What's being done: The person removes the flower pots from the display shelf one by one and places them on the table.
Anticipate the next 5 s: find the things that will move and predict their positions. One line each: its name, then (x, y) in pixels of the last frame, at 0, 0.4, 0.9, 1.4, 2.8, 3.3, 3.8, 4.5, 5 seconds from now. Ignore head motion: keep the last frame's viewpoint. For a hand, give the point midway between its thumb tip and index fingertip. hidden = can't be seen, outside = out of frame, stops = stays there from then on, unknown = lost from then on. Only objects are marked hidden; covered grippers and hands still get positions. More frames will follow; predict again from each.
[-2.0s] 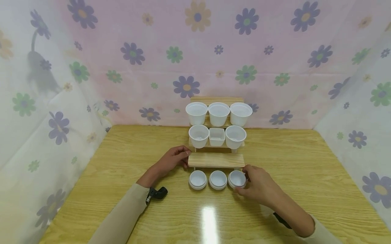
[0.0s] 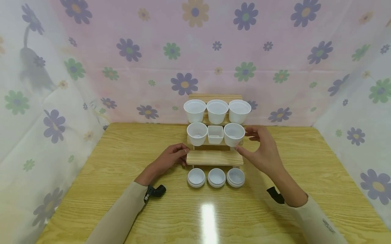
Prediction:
white round tapered pot: (234, 134) (234, 134) (234, 134) (234, 134) (240, 139) (241, 143) (245, 147) (247, 154) (249, 158)
right hand: (236, 139) (233, 135) (232, 134) (232, 134) (237, 139) (239, 143) (241, 145) (244, 153) (245, 157)

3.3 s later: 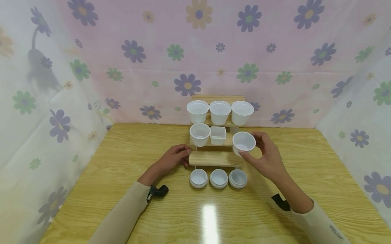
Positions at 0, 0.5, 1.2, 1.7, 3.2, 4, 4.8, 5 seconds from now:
white round tapered pot: (244, 144) (247, 148) (250, 155) (251, 159) (260, 171) (259, 176) stops
right hand: (241, 144) (243, 146) (246, 154) (247, 158) (255, 171) (253, 176) (250, 169) (249, 165)

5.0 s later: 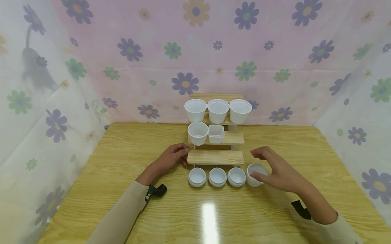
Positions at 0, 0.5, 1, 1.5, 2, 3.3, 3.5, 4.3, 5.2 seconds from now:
right hand: (247, 164) (243, 155) (237, 148) (232, 144) (226, 138) (216, 134) (216, 133) (217, 132) (220, 133)

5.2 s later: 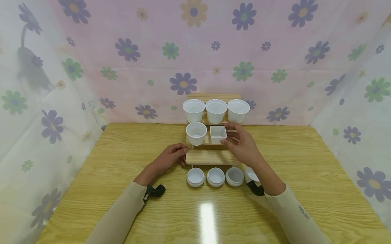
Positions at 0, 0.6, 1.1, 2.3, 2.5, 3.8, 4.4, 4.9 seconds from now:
white square pot: (218, 134) (223, 135) (231, 140) (240, 142) (240, 142) (253, 148) (260, 152) (266, 154)
right hand: (219, 133) (223, 134) (231, 139) (240, 141) (240, 142) (254, 147) (261, 150) (266, 153)

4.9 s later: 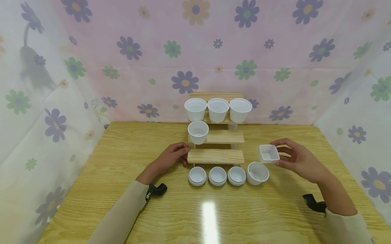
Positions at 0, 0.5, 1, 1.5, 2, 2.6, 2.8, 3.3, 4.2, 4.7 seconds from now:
white square pot: (269, 154) (274, 157) (277, 161) (277, 168) (276, 172) stops
right hand: (269, 153) (274, 156) (277, 161) (276, 169) (275, 172) (274, 174) (273, 174) (272, 174) (273, 174) (275, 167)

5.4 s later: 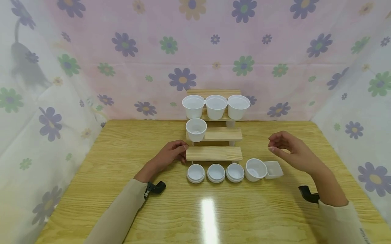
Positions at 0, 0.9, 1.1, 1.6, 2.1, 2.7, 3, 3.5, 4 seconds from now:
right hand: (266, 145) (246, 139) (243, 139) (239, 138) (237, 138) (234, 137) (231, 137) (226, 137) (220, 137)

